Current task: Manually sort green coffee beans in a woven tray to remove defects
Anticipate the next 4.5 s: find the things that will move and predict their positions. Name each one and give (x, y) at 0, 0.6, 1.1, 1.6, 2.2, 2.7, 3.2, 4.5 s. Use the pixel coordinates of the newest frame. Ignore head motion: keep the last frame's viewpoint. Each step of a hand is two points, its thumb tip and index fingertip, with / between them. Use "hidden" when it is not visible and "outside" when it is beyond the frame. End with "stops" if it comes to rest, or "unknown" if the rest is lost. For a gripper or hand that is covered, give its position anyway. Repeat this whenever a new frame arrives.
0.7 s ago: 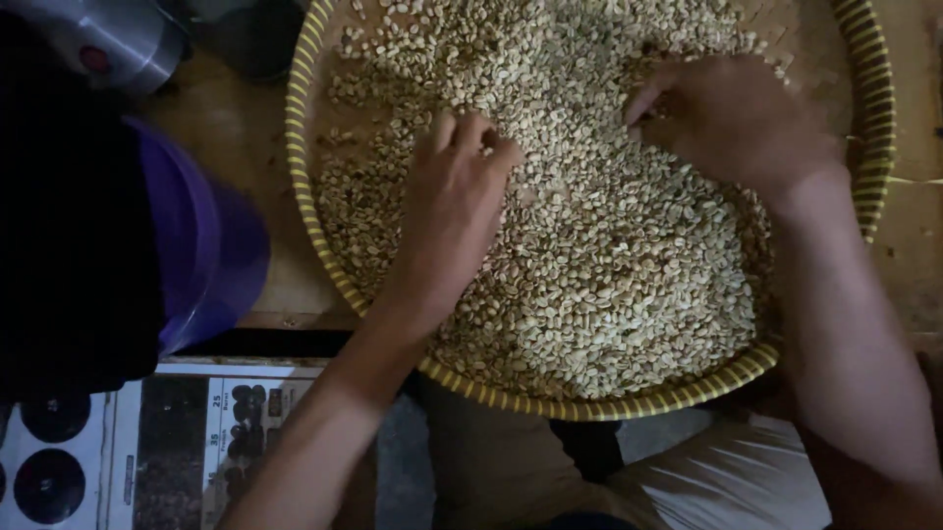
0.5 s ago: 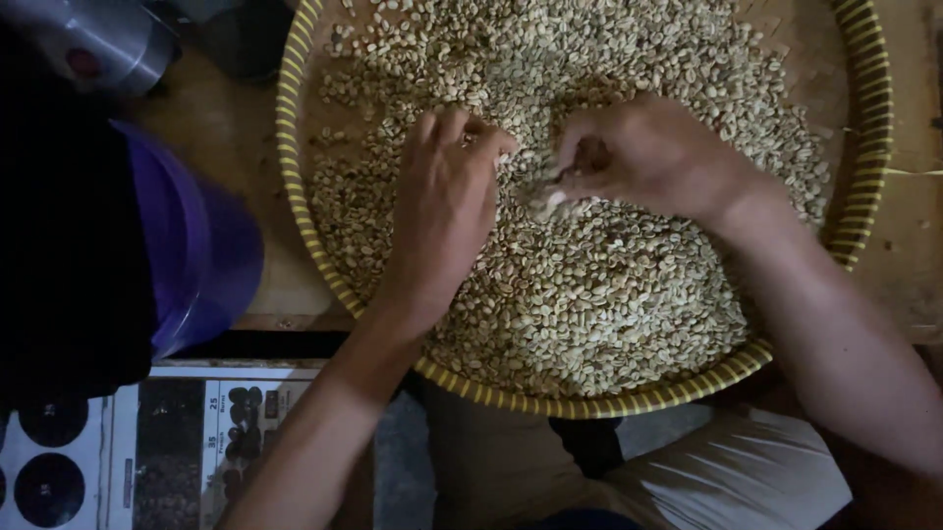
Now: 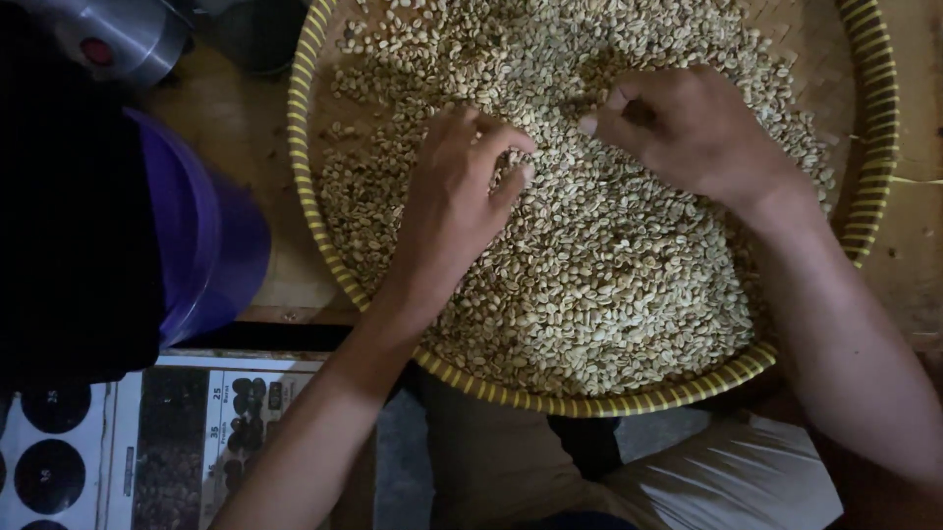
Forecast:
small bunch of dark defective coffee beans: (637, 112) (610, 159) (588, 199) (549, 237) (649, 107) (612, 159) (615, 144) (584, 179)
left hand: (526, 165)/(521, 145) (492, 153)/(510, 140) (487, 155)/(508, 143) (490, 154)/(505, 138) (612, 338)/(613, 219) (512, 162)/(521, 126) (525, 174)/(515, 148) (505, 157)/(501, 142)
right hand: (589, 126)/(605, 140) (594, 174)/(566, 177) (541, 249)/(528, 238) (542, 279)/(516, 258) (630, 72)/(638, 120) (580, 214)/(587, 202) (574, 187)/(566, 172) (546, 214)/(534, 203)

